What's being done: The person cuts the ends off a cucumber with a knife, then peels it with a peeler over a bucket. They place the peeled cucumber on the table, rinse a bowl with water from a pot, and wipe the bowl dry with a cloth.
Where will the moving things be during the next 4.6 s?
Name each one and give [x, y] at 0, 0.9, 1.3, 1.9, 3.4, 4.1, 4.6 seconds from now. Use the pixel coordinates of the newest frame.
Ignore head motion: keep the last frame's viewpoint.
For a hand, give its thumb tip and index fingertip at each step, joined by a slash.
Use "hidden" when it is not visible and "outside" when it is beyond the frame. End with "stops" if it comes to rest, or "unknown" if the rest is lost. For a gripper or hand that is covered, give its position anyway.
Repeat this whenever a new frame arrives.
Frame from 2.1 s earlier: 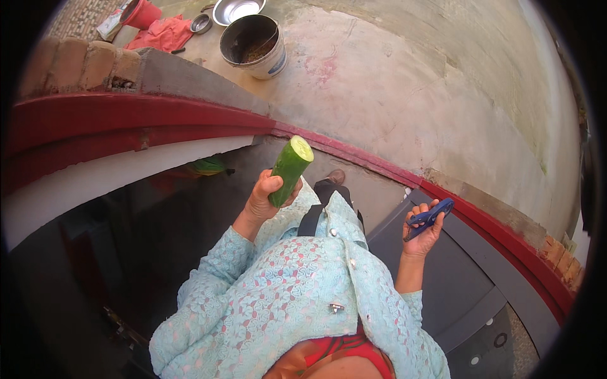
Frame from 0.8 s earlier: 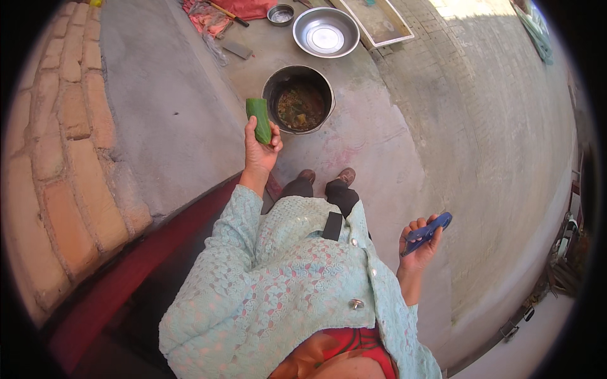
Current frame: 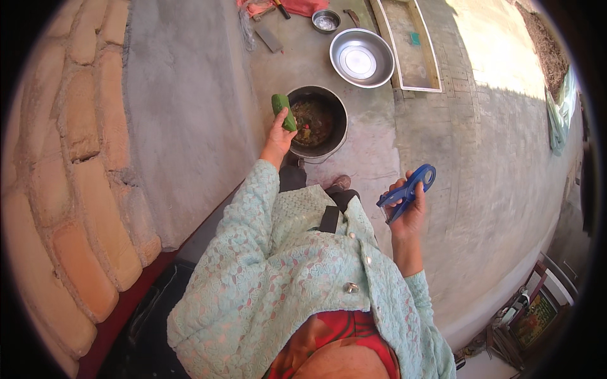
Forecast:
cucumber piece: [285, 113] [324, 141] [312, 151] [307, 149] [314, 155] [309, 150] [314, 152]
blue vegetable peeler: [408, 191] [343, 126] [323, 129] [322, 112] [324, 130] [345, 110] [324, 132]
left hand: [284, 109]/[291, 114] [313, 133]/[328, 143] [299, 143]/[315, 150] [296, 146]/[309, 149] [303, 145]/[318, 148] [299, 139]/[312, 144] [303, 141]/[318, 146]
right hand: [422, 183]/[408, 172] [342, 120]/[339, 115] [320, 124]/[321, 119] [317, 108]/[318, 107] [323, 124]/[324, 121] [342, 104]/[343, 104] [322, 127]/[323, 125]

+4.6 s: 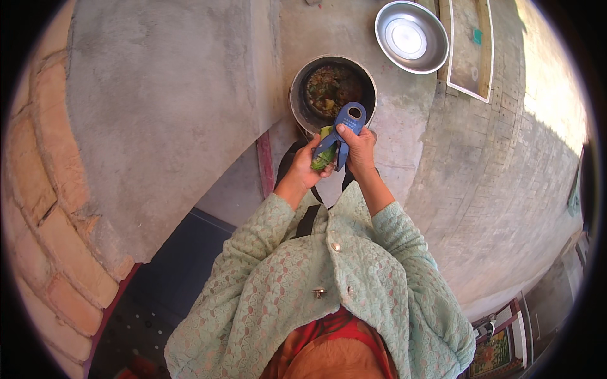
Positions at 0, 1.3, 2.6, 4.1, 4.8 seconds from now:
blue vegetable peeler: [342, 132] [342, 139] [352, 145] [355, 118] [348, 139]
left hand: [315, 134]/[332, 143] [314, 133]/[328, 136] [310, 138]/[325, 148] [326, 152]/[329, 159] [313, 138]/[325, 149]
right hand: [341, 126]/[343, 121] [338, 138]/[341, 128] [351, 141]/[352, 138] [354, 113]/[356, 108] [349, 135]/[350, 131]

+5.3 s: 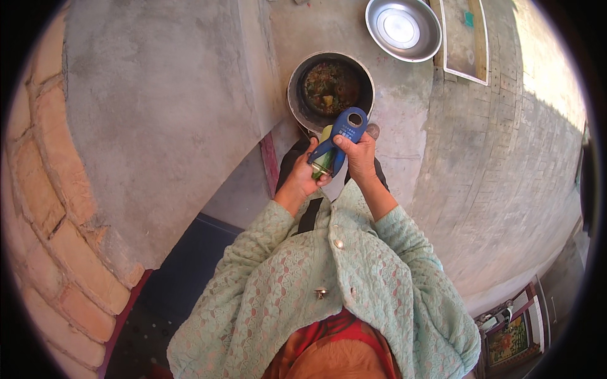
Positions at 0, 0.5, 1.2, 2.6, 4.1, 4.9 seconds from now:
cucumber piece: [323, 153] [324, 164] [317, 153] [319, 126] [328, 133] [326, 144]
blue vegetable peeler: [341, 137] [347, 109] [367, 105] [358, 114] [351, 123] [341, 117]
left hand: [311, 138]/[327, 151] [308, 152]/[338, 163] [308, 142]/[326, 147] [308, 119]/[326, 119] [317, 122]/[336, 133] [310, 133]/[331, 143]
right hand: [336, 138]/[338, 129] [348, 104]/[348, 101] [366, 98]/[370, 97] [352, 114]/[356, 109] [348, 120]/[349, 116] [339, 111]/[340, 108]

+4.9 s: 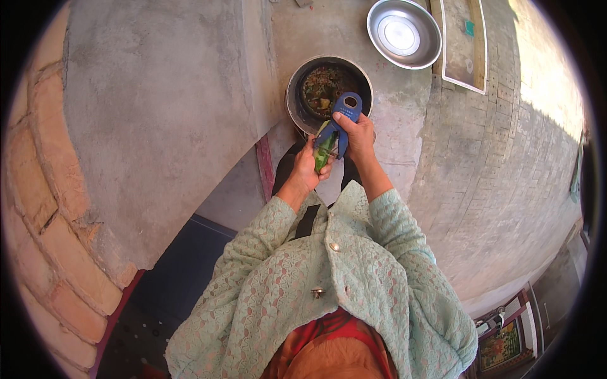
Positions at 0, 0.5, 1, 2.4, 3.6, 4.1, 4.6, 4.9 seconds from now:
cucumber piece: [324, 148] [324, 162] [315, 145] [319, 149] [314, 147] [322, 160] [326, 150] [327, 153]
blue vegetable peeler: [340, 121] [350, 119] [351, 112] [340, 130] [373, 108] [348, 121] [356, 133] [351, 136]
left hand: [308, 136]/[329, 147] [309, 150]/[332, 161] [321, 153]/[322, 155] [306, 136]/[326, 147] [305, 140]/[323, 148] [314, 146]/[334, 160] [312, 133]/[336, 148] [312, 136]/[334, 147]
right hand: [338, 115]/[339, 112] [347, 113]/[348, 111] [352, 105]/[353, 102] [336, 127]/[339, 123] [369, 101]/[372, 99] [354, 108]/[344, 111] [352, 131]/[353, 122] [346, 134]/[347, 127]

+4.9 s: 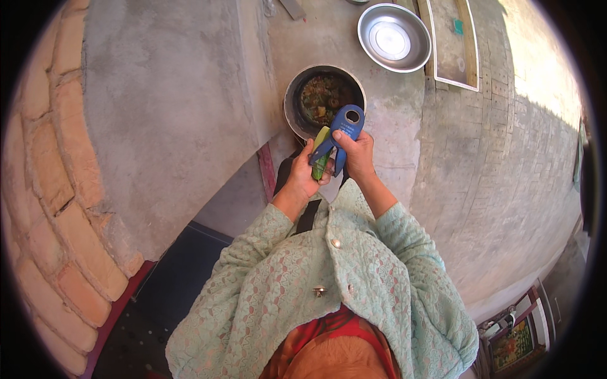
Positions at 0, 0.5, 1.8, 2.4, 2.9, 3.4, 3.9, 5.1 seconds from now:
cucumber piece: [322, 153] [313, 167] [314, 167] [314, 162] [302, 152] [329, 162] [321, 157] [305, 178]
blue vegetable peeler: [341, 135] [336, 116] [354, 113] [347, 116] [360, 120] [361, 124] [365, 109] [352, 116]
left hand: [307, 138]/[327, 148] [298, 153]/[319, 161] [299, 152]/[324, 167] [300, 150]/[326, 158] [298, 157]/[304, 142] [330, 179]/[318, 159] [325, 178]/[320, 164] [300, 185]/[312, 174]
right hand: [336, 134]/[337, 128] [335, 111]/[336, 109] [348, 106]/[350, 106] [347, 111]/[348, 108] [372, 115]/[360, 115] [376, 121]/[359, 122] [369, 104]/[363, 104] [353, 110]/[352, 108]

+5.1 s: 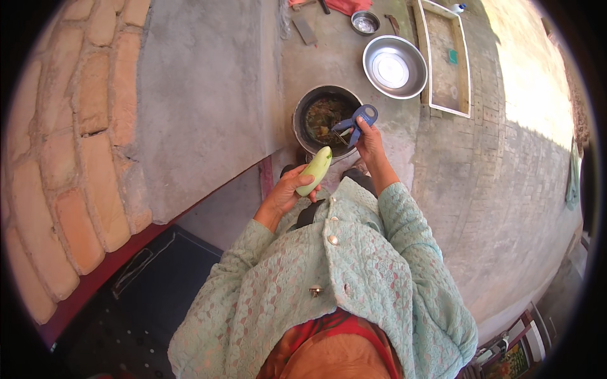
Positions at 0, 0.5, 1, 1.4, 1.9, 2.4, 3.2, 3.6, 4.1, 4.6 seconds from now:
cucumber piece: [315, 171] [318, 165] [319, 164] [312, 167] [311, 166] [311, 168] [310, 172] [295, 161] [296, 154] [285, 202]
blue vegetable peeler: [357, 124] [354, 122] [351, 122] [352, 123] [358, 123] [353, 119] [358, 121] [368, 124] [391, 126] [408, 119]
left hand: [311, 175]/[320, 169] [314, 169]/[324, 166] [321, 168]/[329, 155] [314, 170]/[323, 157] [303, 158]/[324, 157] [302, 158]/[329, 161] [299, 163]/[325, 173] [287, 155]/[306, 157] [285, 150]/[301, 149] [276, 197]/[288, 194]
right hand: [357, 119]/[357, 118] [358, 119]/[356, 119] [356, 119]/[353, 117] [356, 119]/[354, 118] [360, 119]/[358, 119] [357, 117]/[353, 116] [359, 117]/[356, 118] [373, 120]/[370, 120] [398, 121]/[394, 120] [415, 115]/[410, 114]

